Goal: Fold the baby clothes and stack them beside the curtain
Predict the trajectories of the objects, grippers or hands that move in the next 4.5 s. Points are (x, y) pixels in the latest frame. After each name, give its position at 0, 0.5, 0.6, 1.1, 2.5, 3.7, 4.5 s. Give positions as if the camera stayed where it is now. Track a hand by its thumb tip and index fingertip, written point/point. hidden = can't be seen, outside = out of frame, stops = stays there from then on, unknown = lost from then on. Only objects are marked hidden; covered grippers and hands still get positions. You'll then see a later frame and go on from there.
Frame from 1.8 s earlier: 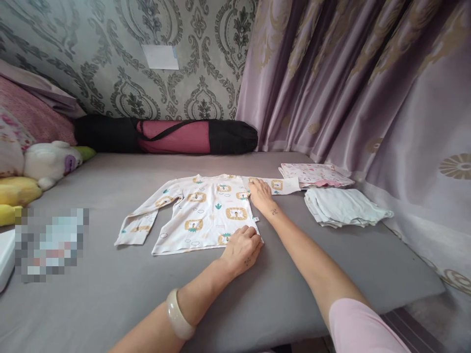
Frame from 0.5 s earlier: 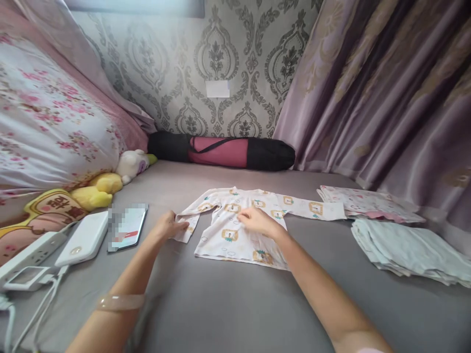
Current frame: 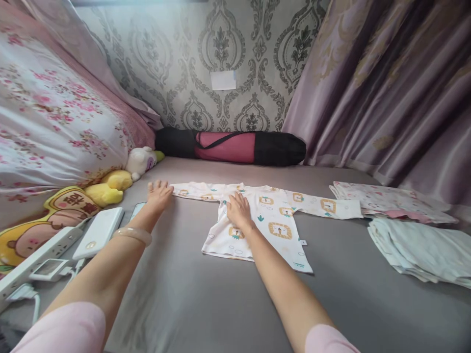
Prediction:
left hand: (166, 194)/(173, 193) (176, 187)/(172, 186) (173, 183)/(171, 182) (177, 178)/(170, 177) (236, 224)/(236, 212) (217, 248)/(226, 239) (265, 207)/(266, 209)
right hand: (229, 202)/(228, 196) (223, 203)/(226, 194) (223, 202)/(226, 193) (228, 203)/(230, 194) (254, 218)/(256, 207) (362, 207)/(362, 204) unknown

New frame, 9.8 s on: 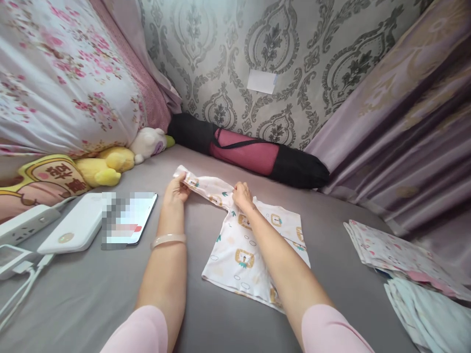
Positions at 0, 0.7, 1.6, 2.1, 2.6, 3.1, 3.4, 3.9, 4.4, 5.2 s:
white lion-print baby shirt: (256, 245) (257, 244) (269, 252) (267, 252) (262, 246) stops
left hand: (187, 174)/(184, 174) (182, 167)/(185, 159) (257, 172)/(260, 170) (263, 182)/(268, 184) (243, 208)/(247, 202) (259, 214)/(261, 205) (261, 218)/(257, 206) (253, 212)/(249, 203) (261, 216)/(260, 205) (249, 210)/(244, 198)
right hand: (236, 191)/(234, 190) (229, 204)/(230, 196) (272, 207)/(265, 206) (299, 217)/(286, 213) (292, 225)/(290, 214) (281, 229)/(278, 213) (273, 229)/(273, 217) (286, 229)/(290, 220) (266, 220)/(264, 208) (286, 222)/(289, 213)

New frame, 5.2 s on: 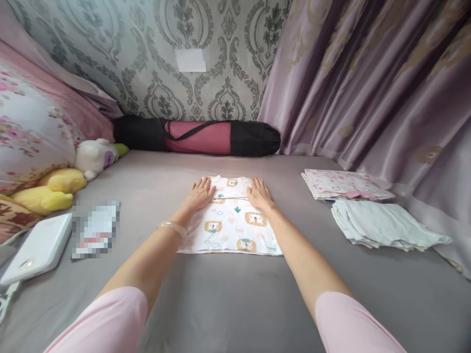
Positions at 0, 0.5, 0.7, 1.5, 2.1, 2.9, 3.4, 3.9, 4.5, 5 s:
white lion-print baby shirt: (230, 215) (230, 215) (230, 215) (231, 216) (231, 217) (233, 231) (233, 220) (234, 214) stops
left hand: (214, 188)/(210, 180) (198, 206)/(195, 199) (189, 228)/(183, 225) (181, 252)/(190, 237) (179, 250)/(189, 241) (177, 247)/(181, 243) (193, 203)/(195, 204) (196, 197)/(189, 191) (226, 211)/(227, 202) (226, 213)/(223, 201)
right hand: (249, 187)/(253, 180) (273, 208)/(270, 199) (278, 226)/(276, 221) (281, 248)/(271, 245) (286, 249)/(272, 246) (292, 254)/(285, 249) (274, 205)/(272, 202) (272, 200)/(275, 199) (229, 213)/(229, 201) (230, 214)/(232, 200)

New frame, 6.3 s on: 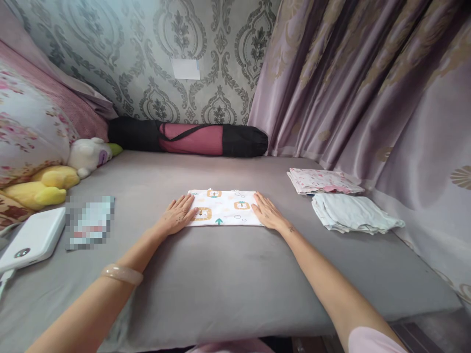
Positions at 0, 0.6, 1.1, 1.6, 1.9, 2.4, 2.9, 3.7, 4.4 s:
left hand: (195, 209)/(194, 198) (204, 212)/(204, 202) (190, 209)/(192, 203) (183, 207)/(188, 205) (180, 207)/(186, 205) (175, 205)/(181, 200) (198, 213)/(200, 203) (201, 193)/(204, 187) (199, 192)/(202, 191)
right hand: (253, 204)/(255, 195) (240, 204)/(243, 194) (225, 207)/(225, 197) (207, 206)/(209, 194) (198, 202)/(198, 193) (181, 206)/(186, 195) (208, 205)/(214, 193) (254, 193)/(249, 188) (253, 194)/(249, 193)

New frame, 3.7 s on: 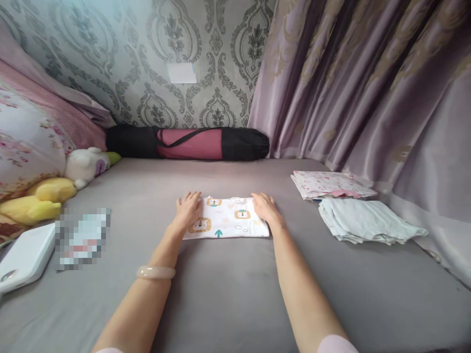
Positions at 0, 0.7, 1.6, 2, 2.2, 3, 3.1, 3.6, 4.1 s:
left hand: (199, 201)/(203, 194) (197, 200)/(201, 199) (197, 215)/(197, 214) (213, 208)/(219, 202) (218, 210)/(214, 200) (216, 223)/(210, 209) (213, 223)/(209, 209) (199, 219)/(197, 209) (182, 210)/(188, 208)
right hand: (256, 200)/(250, 194) (255, 201)/(250, 200) (258, 220)/(256, 215) (229, 206)/(228, 195) (223, 213)/(227, 201) (241, 217)/(245, 205) (242, 217)/(245, 205) (252, 216)/(255, 204) (212, 225)/(212, 211)

